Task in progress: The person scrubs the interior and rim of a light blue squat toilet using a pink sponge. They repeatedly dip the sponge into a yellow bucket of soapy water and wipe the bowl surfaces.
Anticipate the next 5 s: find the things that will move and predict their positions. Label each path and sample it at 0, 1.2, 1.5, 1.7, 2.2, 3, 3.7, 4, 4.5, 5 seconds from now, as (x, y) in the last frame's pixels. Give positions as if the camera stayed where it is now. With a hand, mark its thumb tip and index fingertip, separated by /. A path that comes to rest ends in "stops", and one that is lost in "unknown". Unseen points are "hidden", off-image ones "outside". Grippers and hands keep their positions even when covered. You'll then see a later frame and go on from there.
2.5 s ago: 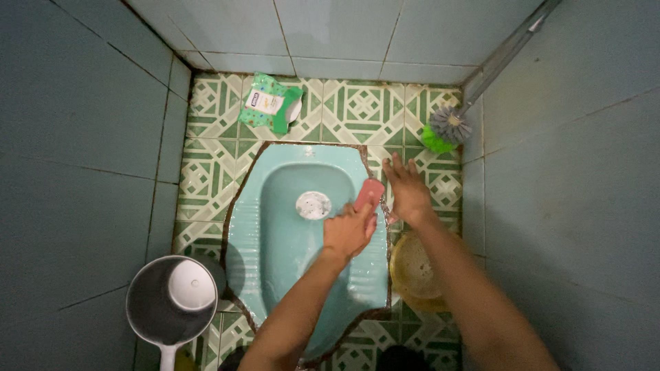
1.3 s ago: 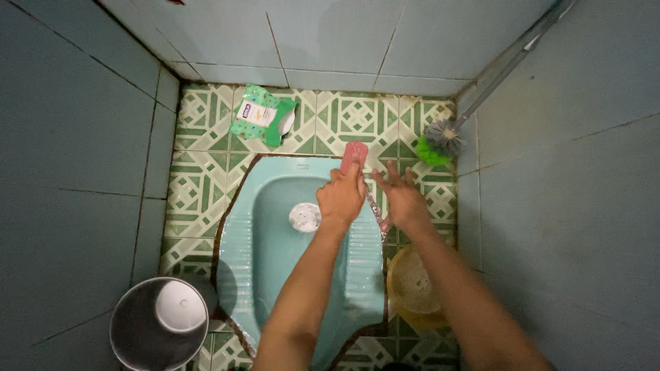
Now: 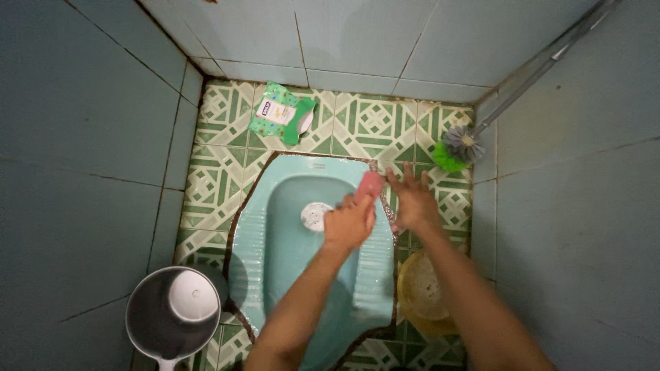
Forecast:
pink scrubbing sponge: (369, 188) (294, 158) (355, 164) (369, 166) (296, 160) (286, 163) (329, 162) (280, 162) (355, 166) (305, 161)
left hand: (372, 211)/(370, 194) (308, 176)/(294, 159) (368, 186)/(358, 167) (376, 189)/(368, 174) (311, 178)/(296, 162) (299, 183)/(287, 168) (338, 183)/(329, 169) (296, 180)/(279, 164) (361, 190)/(354, 179) (319, 183)/(303, 161)
right hand: (395, 232)/(387, 169) (399, 229)/(384, 169) (399, 225)/(382, 167) (398, 230)/(385, 168) (399, 230)/(384, 167) (374, 219)/(383, 161) (369, 207)/(384, 162) (368, 201)/(386, 164) stops

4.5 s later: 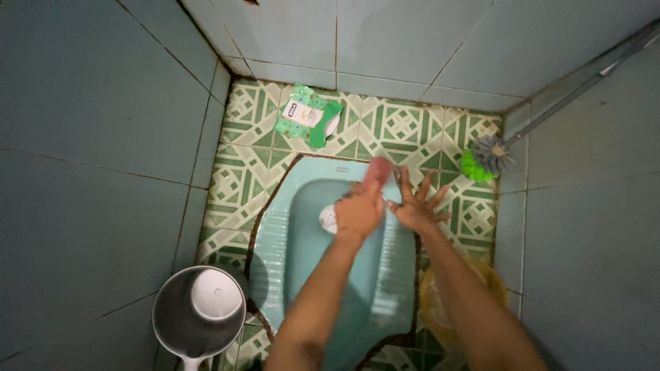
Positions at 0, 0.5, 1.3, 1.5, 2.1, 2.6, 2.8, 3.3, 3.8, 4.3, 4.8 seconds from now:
pink scrubbing sponge: (376, 172) (326, 164) (314, 160) (327, 157) (359, 163) (346, 163) (391, 170) (314, 161) (377, 172) (367, 171) (391, 190)
left hand: (381, 197)/(375, 185) (339, 186)/(325, 164) (324, 183)/(313, 163) (342, 181)/(331, 166) (366, 185)/(363, 160) (358, 183)/(349, 160) (396, 193)/(392, 172) (329, 178)/(317, 160) (382, 194)/(379, 176) (376, 192)/(368, 170) (394, 213)/(391, 205)
right hand: (384, 203)/(406, 170) (385, 202)/(406, 170) (389, 217)/(409, 172) (389, 215)/(409, 170) (389, 223)/(410, 172) (389, 222)/(410, 171) (392, 221)/(409, 170) (389, 219)/(410, 171) (393, 225)/(410, 173) (390, 225)/(407, 173) (394, 233)/(406, 172)

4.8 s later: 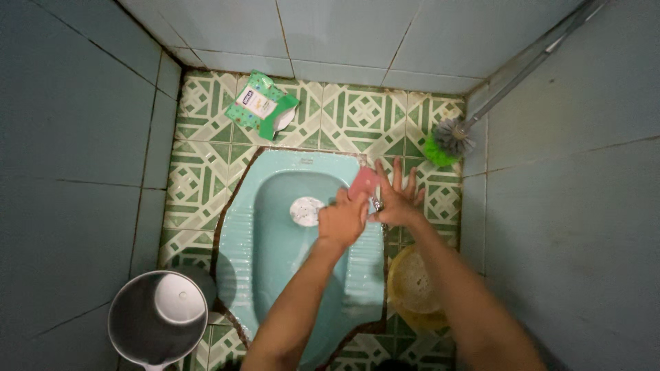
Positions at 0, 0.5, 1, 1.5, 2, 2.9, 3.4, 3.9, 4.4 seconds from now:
pink scrubbing sponge: (363, 182) (358, 181) (351, 163) (365, 205) (357, 163) (335, 156) (303, 157) (356, 162) (257, 162)
left hand: (367, 206)/(364, 198) (364, 205)/(361, 189) (356, 184)/(352, 170) (368, 231)/(366, 215) (364, 185)/(361, 165) (347, 175)/(337, 154) (315, 178)/(305, 162) (365, 183)/(358, 163) (269, 179)/(260, 163)
right hand: (370, 225)/(378, 162) (367, 223)/(381, 162) (368, 224)/(381, 162) (368, 220)/(380, 161) (369, 222)/(382, 161) (367, 223)/(380, 161) (366, 225)/(378, 163) (364, 218)/(377, 164) (365, 174)/(384, 160)

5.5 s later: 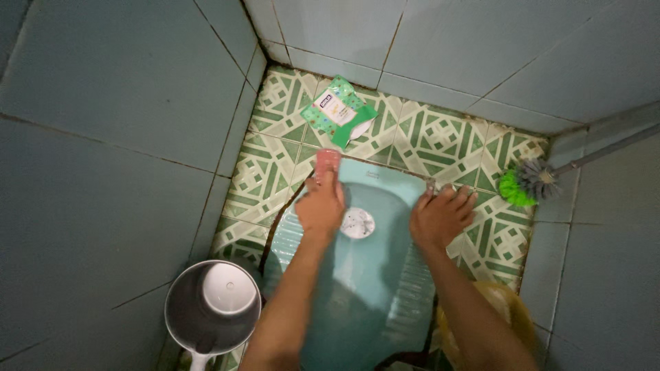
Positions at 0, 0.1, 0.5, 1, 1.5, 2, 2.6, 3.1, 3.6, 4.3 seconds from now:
pink scrubbing sponge: (327, 164) (354, 166) (392, 175) (348, 171) (377, 181) (355, 168) (368, 169) (394, 177) (331, 165) (399, 174)
left hand: (339, 185)/(331, 167) (363, 188)/(355, 166) (397, 198)/(393, 171) (358, 191)/(346, 173) (384, 203)/(377, 179) (364, 190)/(356, 170) (375, 190)/(367, 170) (405, 200)/(398, 181) (343, 186)/(334, 168) (404, 195)/(400, 176)
right hand: (429, 192)/(450, 186) (429, 191)/(450, 186) (431, 192)/(451, 183) (416, 201)/(442, 175) (413, 212)/(440, 174) (417, 212)/(427, 182) (415, 228)/(428, 179) (415, 228)/(428, 181) (412, 229)/(433, 179) (412, 228)/(443, 180)

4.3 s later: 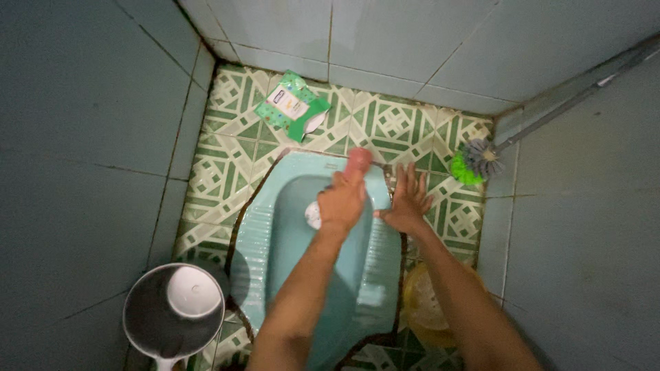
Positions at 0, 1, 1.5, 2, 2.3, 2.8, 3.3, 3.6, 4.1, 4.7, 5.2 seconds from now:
pink scrubbing sponge: (357, 163) (338, 162) (365, 165) (290, 159) (333, 164) (320, 163) (349, 168) (372, 178) (317, 161) (303, 162) (379, 185)
left hand: (363, 184)/(358, 166) (346, 182)/(337, 163) (376, 186)/(368, 165) (303, 178)/(291, 159) (345, 184)/(334, 161) (329, 182)/(320, 166) (358, 189)/(347, 161) (374, 200)/(372, 177) (330, 179)/(315, 162) (318, 181)/(303, 162) (386, 208)/(372, 187)

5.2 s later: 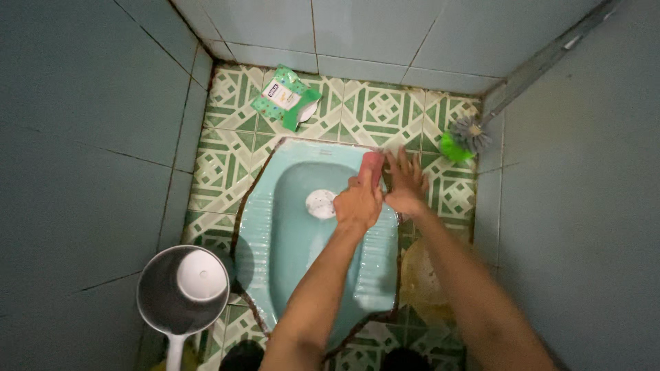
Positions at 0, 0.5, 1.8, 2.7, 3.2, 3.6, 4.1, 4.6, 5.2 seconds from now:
pink scrubbing sponge: (371, 167) (367, 170) (361, 184) (364, 174) (361, 182) (385, 172) (255, 201) (272, 143) (277, 140)
left hand: (380, 188)/(366, 169) (358, 225)/(352, 183) (282, 211)/(273, 184) (272, 211)/(268, 186) (272, 215)/(265, 188) (272, 215)/(263, 191) (260, 222)/(238, 204) (260, 226)/(235, 203) (260, 224)/(229, 203)
right hand: (379, 191)/(388, 150) (354, 169)/(373, 167) (356, 198)/(368, 171) (356, 193)/(373, 162) (360, 200)/(367, 174) (376, 191)/(392, 166) (267, 220)/(247, 203) (276, 165)/(272, 147) (291, 160)/(277, 145)

